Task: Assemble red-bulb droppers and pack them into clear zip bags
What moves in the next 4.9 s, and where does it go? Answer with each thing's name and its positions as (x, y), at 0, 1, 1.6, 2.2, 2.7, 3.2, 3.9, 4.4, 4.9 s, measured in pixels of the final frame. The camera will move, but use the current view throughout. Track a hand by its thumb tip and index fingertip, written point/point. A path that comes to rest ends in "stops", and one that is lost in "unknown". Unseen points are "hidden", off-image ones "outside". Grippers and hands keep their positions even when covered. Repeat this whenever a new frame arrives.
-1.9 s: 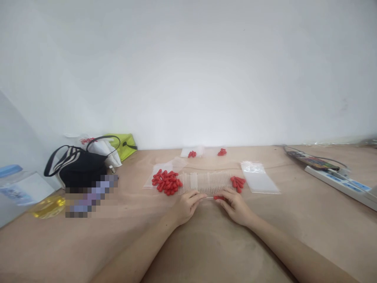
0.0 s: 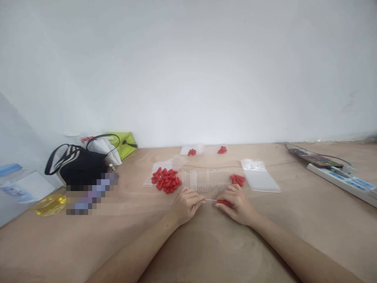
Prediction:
red rubber bulb: (224, 203) (221, 201) (222, 196) (224, 188) (249, 168) (247, 170) (244, 173) stops
clear glass dropper tube: (208, 200) (206, 200) (207, 198) (211, 191) (256, 183) (255, 184) (252, 186) stops
red rubber bulb: hidden hidden hidden hidden hidden hidden (227, 187) (226, 190) (223, 194)
clear glass dropper tube: hidden hidden hidden hidden hidden hidden hidden (192, 177) (203, 192)
left hand: (204, 201)/(207, 201) (205, 201)/(207, 204) (204, 200)/(205, 203) (204, 200)/(206, 188) (199, 196)/(201, 186) (197, 194)/(199, 193) (194, 178)/(189, 179) (193, 176)/(192, 178) (201, 194)/(204, 195)
right hand: (218, 205)/(218, 204) (215, 204)/(215, 205) (218, 200)/(216, 199) (221, 190)/(218, 186) (248, 172)/(244, 168) (243, 174)/(243, 175) (232, 187)/(230, 188) (230, 194)/(221, 191) (225, 198)/(217, 193)

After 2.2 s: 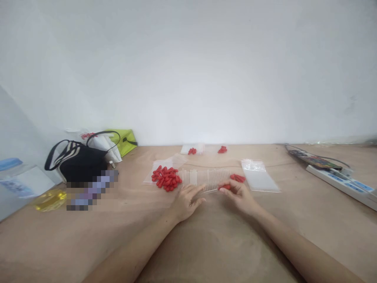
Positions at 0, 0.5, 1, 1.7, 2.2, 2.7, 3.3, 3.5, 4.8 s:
red rubber bulb: (224, 187) (249, 168) (247, 170) (245, 173) stops
clear glass dropper tube: (211, 190) (256, 183) (255, 184) stops
red rubber bulb: hidden hidden hidden (227, 186) (226, 190) (223, 193) (220, 195) (220, 197) (222, 199)
clear glass dropper tube: hidden hidden hidden hidden (192, 176) (203, 192) (207, 195) (208, 196) (209, 198)
left hand: (204, 199)/(206, 187) (199, 195)/(201, 185) (197, 193)/(199, 192) (194, 177)/(189, 178) (194, 175)/(192, 177) (201, 193)/(204, 194) (203, 196)/(207, 196) (203, 197)/(209, 198) (206, 199)/(206, 202)
right hand: (221, 189)/(218, 185) (247, 172)/(244, 168) (243, 174)/(243, 175) (232, 186)/(229, 188) (229, 194)/(221, 191) (225, 197)/(217, 192) (220, 199)/(214, 197) (219, 200)/(214, 199) (219, 202)/(218, 202)

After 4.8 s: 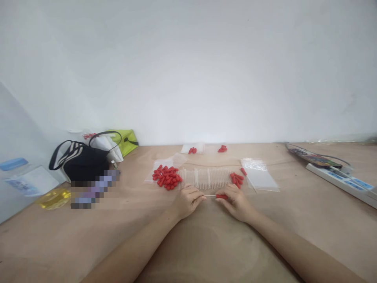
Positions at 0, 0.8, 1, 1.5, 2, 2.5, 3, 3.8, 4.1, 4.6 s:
red rubber bulb: (221, 197) (221, 200) (222, 199) (244, 160) (243, 166) hidden hidden (246, 171) stops
clear glass dropper tube: (209, 196) (208, 198) (208, 198) (236, 176) hidden hidden hidden (252, 183) stops
red rubber bulb: hidden hidden hidden hidden hidden hidden (240, 171) (219, 189) (220, 189) (220, 192)
clear glass dropper tube: hidden hidden hidden hidden hidden hidden (194, 173) (206, 187) (208, 189) (208, 190)
left hand: (205, 197)/(205, 200) (207, 199)/(205, 203) (207, 199)/(206, 202) (200, 190)/(202, 184) (199, 190)/(201, 188) (194, 177)/(193, 176) (197, 175)/(192, 173) (204, 190)/(204, 191) (205, 191)/(206, 192) (205, 193)/(209, 191)
right hand: (219, 199)/(217, 200) (217, 203)/(216, 203) (217, 202)/(215, 202) (242, 158)/(237, 159) (238, 168)/(241, 166) (238, 174)/(241, 179) (238, 172)/(239, 180) (222, 193)/(216, 192) (221, 192)/(218, 192) (219, 195)/(215, 194)

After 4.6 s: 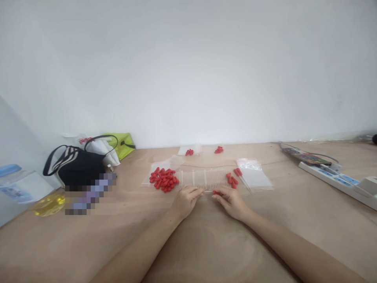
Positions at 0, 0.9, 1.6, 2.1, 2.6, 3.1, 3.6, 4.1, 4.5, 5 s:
red rubber bulb: (216, 193) (218, 198) (216, 199) (218, 185) (242, 163) (240, 165) (238, 168) stops
clear glass dropper tube: (204, 191) (206, 197) (206, 198) (207, 190) (245, 179) hidden hidden hidden (247, 181) (247, 181)
red rubber bulb: hidden hidden hidden hidden hidden hidden hidden (237, 175) (221, 184) (219, 191)
clear glass dropper tube: hidden hidden hidden hidden hidden hidden hidden hidden (195, 174) (207, 192)
left hand: (202, 194)/(206, 193) (200, 198)/(204, 199) (203, 199)/(207, 200) (205, 196)/(207, 192) (196, 191)/(199, 187) (195, 191)/(197, 187) (189, 184)/(188, 183) (194, 175)/(189, 176) (196, 174)/(193, 176) (201, 193)/(207, 192)
right hand: (215, 196)/(211, 195) (215, 200)/(212, 202) (212, 202)/(209, 203) (214, 188)/(216, 185) (239, 165)/(237, 162) (237, 170)/(238, 164) (232, 176)/(237, 185) (234, 173)/(237, 181) (223, 186)/(221, 185) (219, 195)/(217, 194)

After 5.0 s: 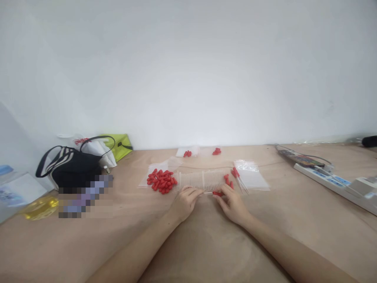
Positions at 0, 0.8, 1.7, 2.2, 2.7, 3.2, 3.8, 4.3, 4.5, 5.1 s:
red rubber bulb: (217, 193) (216, 197) (216, 202) (218, 189) (235, 166) hidden hidden (238, 172) stops
clear glass dropper tube: (205, 193) (205, 196) (204, 201) (207, 194) (239, 182) hidden hidden hidden (241, 183) (241, 183)
red rubber bulb: hidden hidden hidden hidden hidden hidden (229, 173) (225, 180) (217, 193) (215, 195)
clear glass dropper tube: hidden hidden hidden hidden hidden hidden hidden (205, 176) (203, 191) (204, 194)
left hand: (199, 195)/(205, 194) (198, 198)/(207, 196) (201, 201)/(207, 201) (204, 199)/(208, 195) (196, 194)/(198, 191) (195, 193)/(196, 190) (205, 177)/(199, 177) (204, 177)/(203, 179) (197, 195)/(200, 194) (200, 196)/(205, 195)
right hand: (217, 196)/(214, 196) (215, 199)/(208, 196) (211, 204)/(211, 204) (211, 193)/(210, 188) (233, 169)/(232, 168) unknown

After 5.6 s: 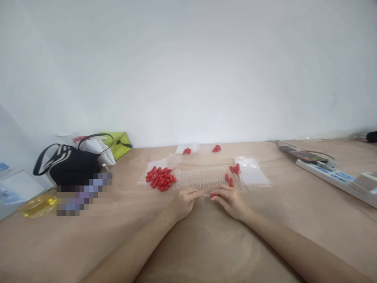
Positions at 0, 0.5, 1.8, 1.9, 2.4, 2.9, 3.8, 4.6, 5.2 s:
red rubber bulb: (214, 195) (215, 197) (236, 164) (237, 164) (238, 167) stops
clear glass dropper tube: (203, 195) (203, 197) (241, 180) (242, 180) hidden hidden (243, 181) stops
red rubber bulb: (232, 182) (232, 182) (232, 182) (232, 182) (230, 182) (232, 179) (214, 189) (214, 197) (215, 199)
clear glass dropper tube: hidden hidden hidden hidden hidden (182, 176) (202, 188) (204, 196) (205, 197)
left hand: (197, 195)/(206, 195) (199, 197)/(207, 197) (196, 191)/(198, 191) (196, 191)/(197, 191) (178, 182)/(176, 181) (181, 173)/(179, 174) (198, 190)/(203, 191) (200, 197)/(205, 202) (201, 198)/(206, 203)
right hand: (214, 197)/(209, 198) (212, 200)/(210, 201) (233, 164)/(233, 165) (233, 165)/(233, 164) (231, 180)/(237, 184) (230, 177)/(234, 185) (213, 191)/(209, 190) (212, 199)/(209, 201) (210, 200)/(210, 201)

